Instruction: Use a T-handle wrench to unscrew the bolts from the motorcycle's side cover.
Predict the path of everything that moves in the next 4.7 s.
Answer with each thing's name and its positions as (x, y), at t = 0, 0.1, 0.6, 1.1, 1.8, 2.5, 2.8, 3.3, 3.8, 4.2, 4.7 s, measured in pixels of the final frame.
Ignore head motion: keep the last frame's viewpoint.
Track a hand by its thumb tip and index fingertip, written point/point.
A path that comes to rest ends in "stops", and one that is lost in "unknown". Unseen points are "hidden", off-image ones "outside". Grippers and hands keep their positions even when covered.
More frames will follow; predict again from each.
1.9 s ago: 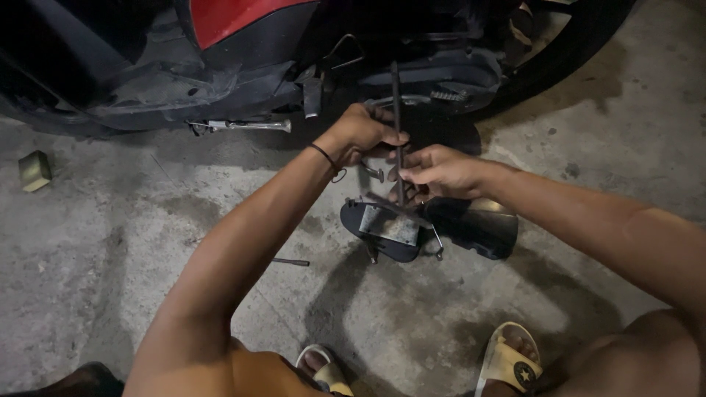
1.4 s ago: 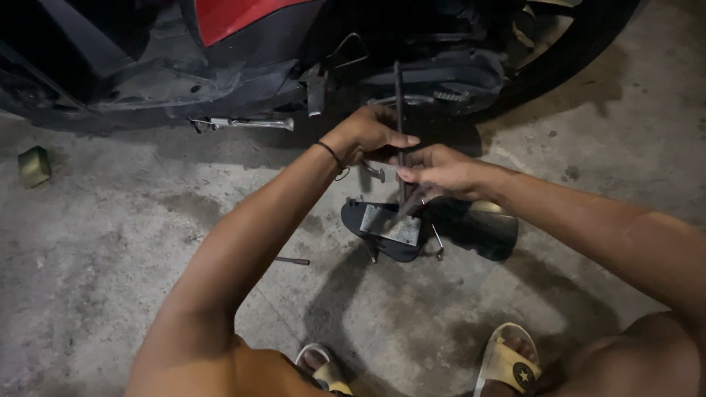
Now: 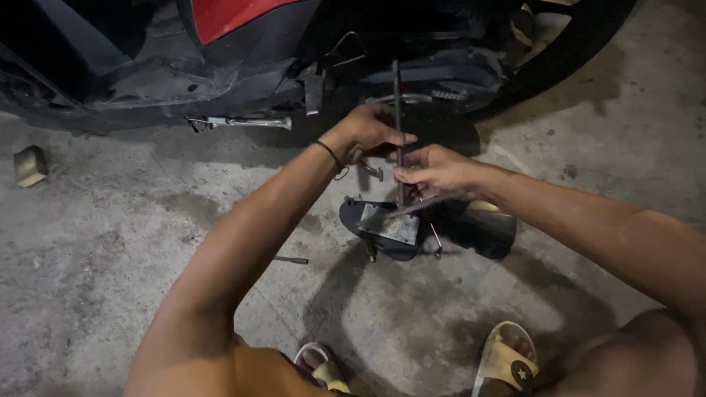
left hand: (416, 144)/(403, 121) (417, 143)/(405, 122) (408, 140)/(398, 119) (414, 143)/(403, 122) (410, 141)/(399, 122) (414, 152)/(404, 140) (414, 151)/(401, 139) (413, 147)/(399, 132) (418, 138)/(404, 129) stops

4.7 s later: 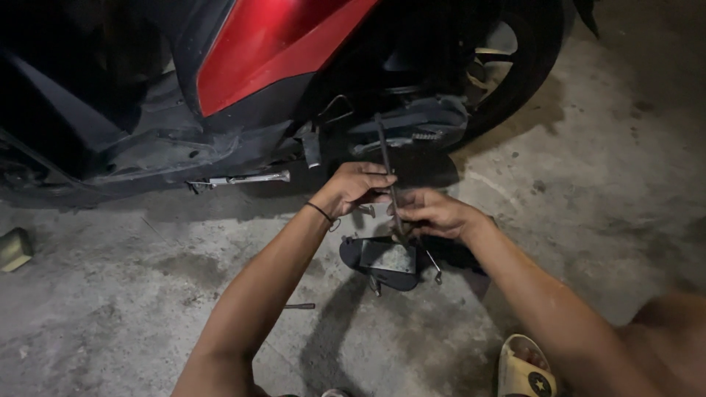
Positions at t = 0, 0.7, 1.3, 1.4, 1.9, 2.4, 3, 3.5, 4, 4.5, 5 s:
left hand: (395, 178)/(389, 173) (397, 184)/(385, 179) (399, 182)/(387, 175) (398, 183)/(387, 175) (390, 181)/(382, 174) (398, 184)/(384, 175) (392, 186)/(381, 173) (398, 190)/(383, 182) (392, 189)/(381, 177) (399, 198)/(387, 197) (397, 194)/(386, 186)

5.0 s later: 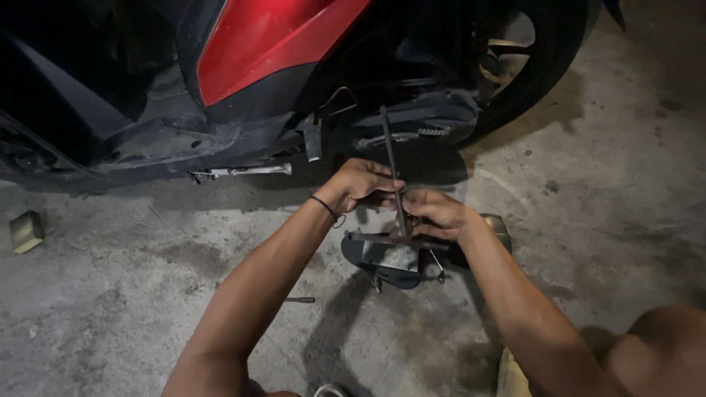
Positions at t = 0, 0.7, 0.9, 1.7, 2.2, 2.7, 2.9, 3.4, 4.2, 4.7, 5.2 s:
left hand: (405, 185)/(394, 178) (407, 195)/(394, 192) (404, 192)/(392, 183) (400, 189)/(392, 173) (406, 188)/(394, 174) (403, 187)/(393, 168) (402, 188)/(391, 166) stops

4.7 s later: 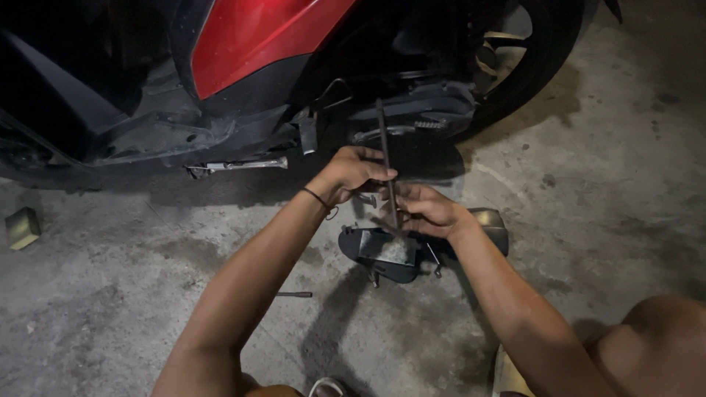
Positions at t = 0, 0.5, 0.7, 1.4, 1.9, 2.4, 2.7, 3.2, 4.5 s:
left hand: (396, 171)/(382, 159) (403, 175)/(387, 157) (406, 176)/(392, 159) (406, 181)/(393, 160) (408, 181)/(396, 159) (403, 178)/(391, 161) (409, 181)/(392, 167) (406, 180)/(389, 164) (401, 176)/(387, 164)

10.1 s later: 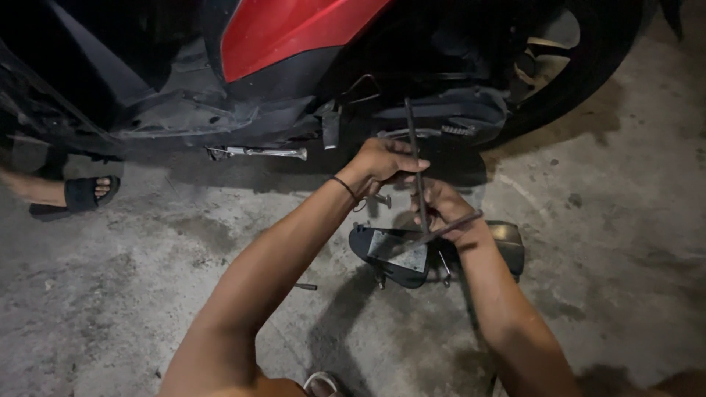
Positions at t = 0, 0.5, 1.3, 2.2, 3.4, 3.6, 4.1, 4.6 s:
right hand: (421, 189)/(411, 190) (418, 197)/(410, 194) (420, 200)/(410, 193) (424, 205)/(414, 192) (421, 209)/(412, 194) (422, 208)/(410, 193) (421, 206)/(409, 192) (427, 193)/(414, 184)

